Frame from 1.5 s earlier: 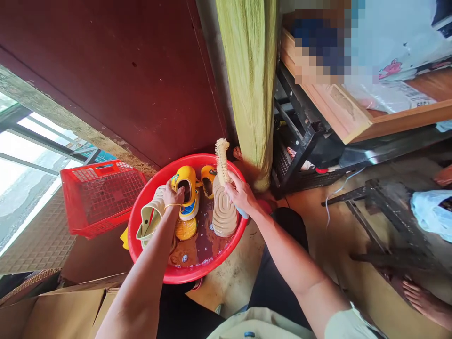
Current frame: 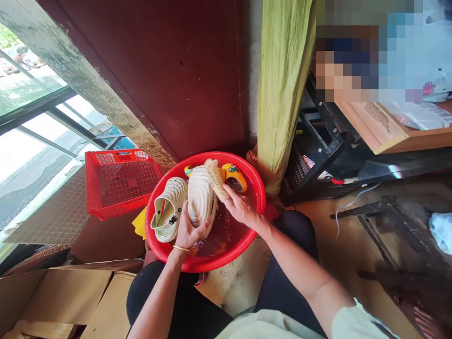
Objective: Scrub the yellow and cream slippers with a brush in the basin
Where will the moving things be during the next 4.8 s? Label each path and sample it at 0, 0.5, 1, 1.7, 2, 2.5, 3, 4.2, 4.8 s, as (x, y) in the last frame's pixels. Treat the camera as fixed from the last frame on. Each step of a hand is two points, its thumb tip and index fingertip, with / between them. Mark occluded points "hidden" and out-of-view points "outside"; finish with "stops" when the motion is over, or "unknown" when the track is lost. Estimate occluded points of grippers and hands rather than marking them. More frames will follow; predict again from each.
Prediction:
scrub brush with blue handle: (219, 185) (220, 186) (212, 195) (198, 206) (226, 177) (206, 195) (198, 205) (232, 195) (220, 195)
plain cream clog: (201, 196) (214, 197) (210, 205) (208, 201) (208, 207) (200, 207) hidden (217, 196) (216, 194)
left hand: (206, 221)/(188, 201) (217, 225)/(202, 202) (209, 220)/(202, 221) (209, 225)/(200, 221) (209, 225)/(199, 213) (191, 207)/(197, 207) unknown
right hand: (226, 200)/(221, 187) (229, 200)/(224, 189) (223, 212)/(217, 201) (220, 216)/(210, 205) (233, 196)/(229, 185) (224, 211)/(217, 200) (218, 215)/(211, 205) (236, 209)/(233, 198) (230, 206)/(223, 197)

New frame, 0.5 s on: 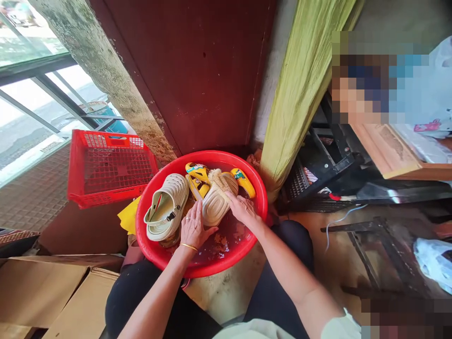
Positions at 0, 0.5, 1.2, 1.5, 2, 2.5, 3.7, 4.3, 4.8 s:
scrub brush with blue handle: (222, 187) (214, 195) (198, 205) (230, 178) (208, 195) (198, 204) (234, 198) (222, 196) (221, 211)
plain cream clog: (218, 199) (213, 206) (213, 202) (212, 209) (203, 208) hidden (220, 198) (219, 195) (220, 200)
left hand: (214, 227)/(201, 202) (207, 222)/(198, 221) (207, 227)/(198, 222) (207, 227)/(197, 213) (190, 205)/(195, 206) unknown
right hand: (230, 202)/(226, 191) (223, 214)/(217, 202) (220, 218)/(210, 206) (235, 199)/(231, 187) (224, 214)/(218, 201) (219, 218)/(212, 206) (236, 213)/(234, 201) (232, 209)/(224, 199) (231, 226)/(223, 216)

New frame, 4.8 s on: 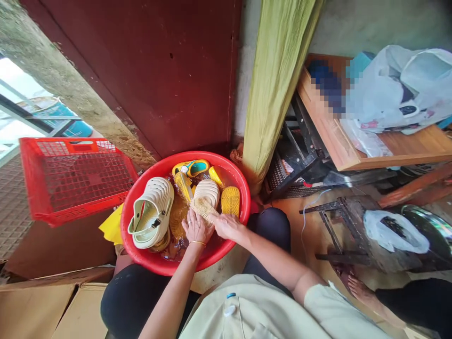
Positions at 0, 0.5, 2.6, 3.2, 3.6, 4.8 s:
scrub brush with blue handle: (207, 211) (213, 204) (200, 206) (197, 205) (193, 226) (213, 192)
plain cream clog: (205, 202) (206, 206) (179, 204) (181, 214) (174, 204) (175, 222)
left hand: (211, 223)/(197, 210) (209, 227)/(195, 211) (174, 207)/(178, 203) (177, 226)/(182, 219) (174, 213)/(182, 206) (186, 238)/(194, 224)
right hand: (218, 224)/(210, 215) (219, 214)/(213, 209) (207, 227)/(200, 212) (203, 224)/(197, 211) (216, 227)/(201, 226) (218, 205)/(212, 195)

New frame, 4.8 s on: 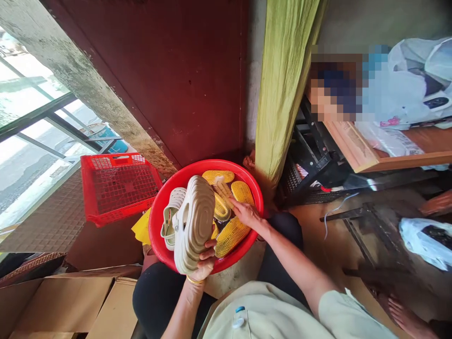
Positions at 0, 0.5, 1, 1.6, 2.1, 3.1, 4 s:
scrub brush with blue handle: (227, 197) (261, 176) (244, 180) (221, 209) (213, 207) (194, 203) hidden
plain cream clog: (194, 224) (220, 184) (223, 188) stops
cream clog with black charms: (172, 217) (172, 217) (180, 210) (193, 216) (190, 215) (190, 224) (194, 225)
left hand: (204, 240)/(210, 228) (220, 192)/(220, 192) (191, 221)/(182, 215) (192, 229)/(192, 227) (194, 227)/(195, 226) (178, 236)/(183, 231) (190, 207)/(184, 203)
right hand: (233, 209)/(226, 200) (258, 184)/(261, 178) (244, 198)/(242, 188) (229, 219)/(223, 212) unknown

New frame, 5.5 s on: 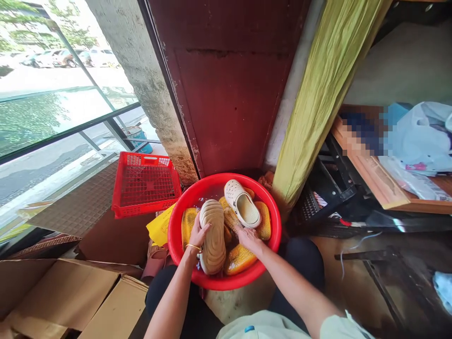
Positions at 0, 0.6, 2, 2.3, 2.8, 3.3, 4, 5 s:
scrub brush with blue handle: hidden (232, 215) (256, 200) (220, 236) (228, 221) (223, 218) (231, 241) (229, 247)
cream clog with black charms: (212, 236) (210, 238) (232, 204) (219, 207) stops
small yellow clog with blue lining: (233, 215) (233, 215) (233, 215) (233, 215) (233, 215) (204, 229) (213, 236) (215, 235)
small yellow clog with teal insole: (189, 226) (189, 226) hidden (194, 220) (194, 221) (195, 226) (196, 237) (196, 237)
left hand: (211, 224)/(203, 210) (209, 226)/(204, 211) (221, 181)/(217, 179) (196, 232)/(187, 224) (199, 230)/(188, 222) (200, 231)/(195, 222) (208, 241)/(209, 237) (214, 241)/(209, 234)

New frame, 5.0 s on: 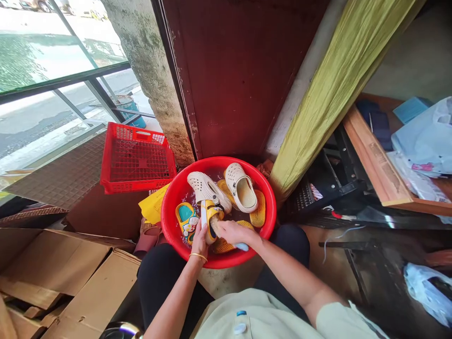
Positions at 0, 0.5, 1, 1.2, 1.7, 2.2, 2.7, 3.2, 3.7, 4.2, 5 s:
scrub brush with blue handle: (223, 231) (219, 225) (226, 211) (237, 199) (236, 213) (227, 212) (224, 213) (238, 203) (236, 205) (227, 216) (214, 226)
small yellow clog with blue lining: (211, 219) (213, 224) (214, 221) (215, 220) (214, 224) (215, 227) (211, 229) (216, 225) (211, 225) (207, 221) (210, 217)
left hand: (208, 224)/(204, 217) (220, 241)/(213, 222) unknown
right hand: (219, 232)/(218, 234) (237, 237)/(227, 225) (237, 227)/(229, 216) (243, 215)/(238, 205) (247, 230)/(239, 216) (240, 230)/(228, 216) (239, 233)/(228, 220) (246, 228)/(239, 214) (245, 225)/(240, 212) (239, 228)/(230, 220) (229, 236)/(217, 228)

